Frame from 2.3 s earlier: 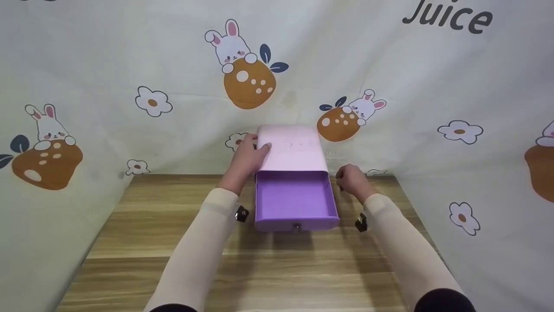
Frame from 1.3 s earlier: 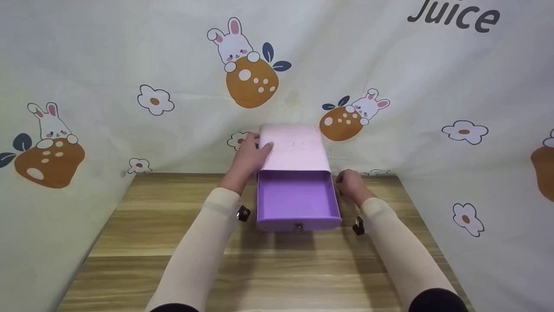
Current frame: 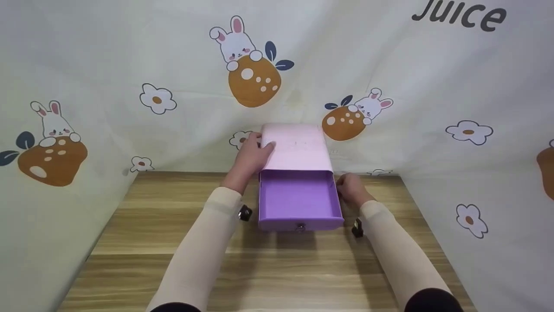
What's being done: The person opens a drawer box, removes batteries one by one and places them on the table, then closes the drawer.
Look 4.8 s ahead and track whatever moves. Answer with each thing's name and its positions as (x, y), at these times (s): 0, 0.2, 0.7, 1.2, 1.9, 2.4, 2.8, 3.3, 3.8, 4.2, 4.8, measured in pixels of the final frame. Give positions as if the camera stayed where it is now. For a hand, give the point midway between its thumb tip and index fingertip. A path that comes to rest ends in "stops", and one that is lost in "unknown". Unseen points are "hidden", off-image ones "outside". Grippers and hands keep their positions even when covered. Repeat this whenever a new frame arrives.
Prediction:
right hand: (333, 190) (333, 190) (337, 187) (341, 178) (314, 227) (296, 246) (294, 246) (297, 242) (297, 240) (296, 238) (295, 234)

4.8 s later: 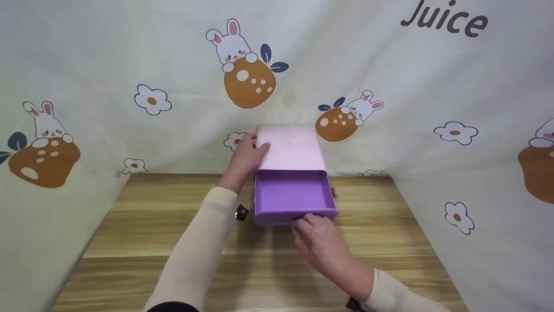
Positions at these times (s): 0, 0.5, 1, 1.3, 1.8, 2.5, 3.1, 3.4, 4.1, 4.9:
purple drawer: (294, 198) (293, 194) (292, 189) (291, 185) (291, 183) (291, 181) (290, 180) stops
right hand: (291, 233) (289, 225) (287, 215) (287, 209) (286, 202) (285, 197) (284, 194) (283, 192) stops

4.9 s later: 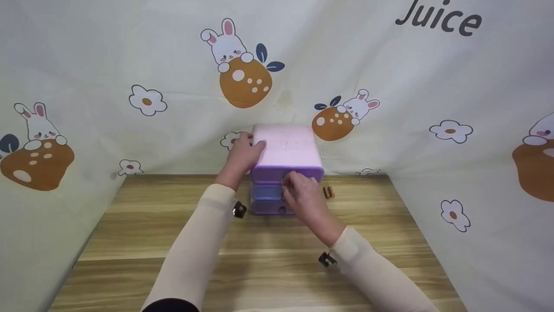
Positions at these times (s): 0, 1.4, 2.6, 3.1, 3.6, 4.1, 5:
blue drawer: (275, 192) (275, 192) (284, 192) (284, 193) (284, 194) stops
right hand: (281, 188) (280, 213) (279, 204) (279, 206) (279, 208) stops

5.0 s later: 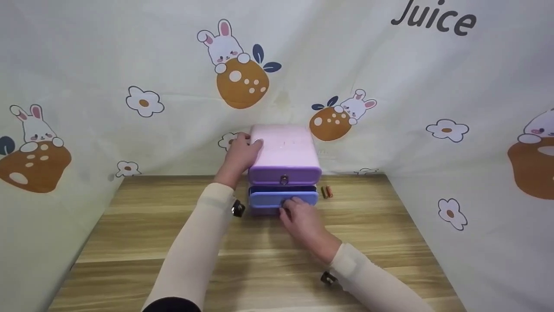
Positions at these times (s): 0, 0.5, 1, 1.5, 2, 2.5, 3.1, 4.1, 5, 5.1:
blue drawer: (283, 198) (283, 198) (283, 199) (283, 200) (284, 201) (284, 202) (285, 205) (285, 209) stops
right hand: (278, 212) (279, 215) (279, 217) (280, 219) (282, 221) (281, 224) (281, 228) (281, 236) (282, 243) (282, 244)

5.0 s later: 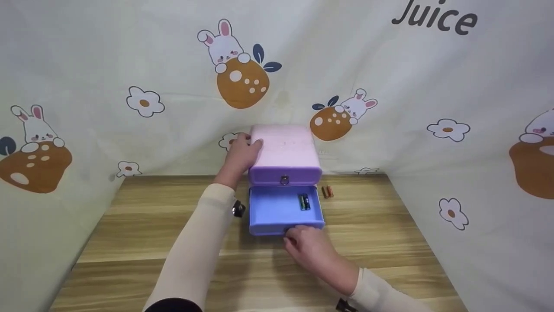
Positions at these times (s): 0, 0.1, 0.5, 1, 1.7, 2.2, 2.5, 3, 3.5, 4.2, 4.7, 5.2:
green and black battery: (302, 202) (302, 202) (302, 202) (302, 202) (302, 202) (302, 202) (302, 202) (302, 202) (302, 202) (315, 206) (311, 204) (311, 205)
right hand: (282, 243) (283, 243) (283, 244) (283, 249) (283, 251) (283, 251) (285, 249) (293, 227) (293, 213) stops

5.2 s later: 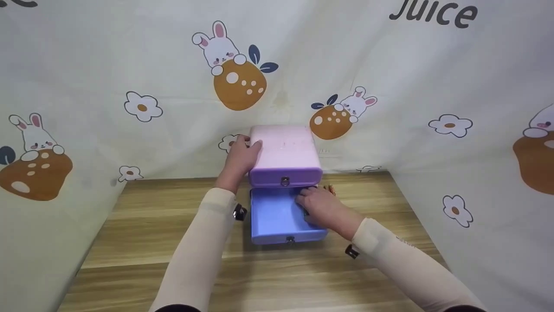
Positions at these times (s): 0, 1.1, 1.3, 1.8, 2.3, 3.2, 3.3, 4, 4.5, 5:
green and black battery: (306, 211) (305, 212) (305, 212) (306, 213) (306, 211) (320, 207) (322, 205) (336, 195) (340, 187) (342, 183)
right hand: (299, 213) (299, 210) (297, 210) (300, 215) (300, 216) (313, 213) (316, 212) (330, 200) (334, 193) (336, 187)

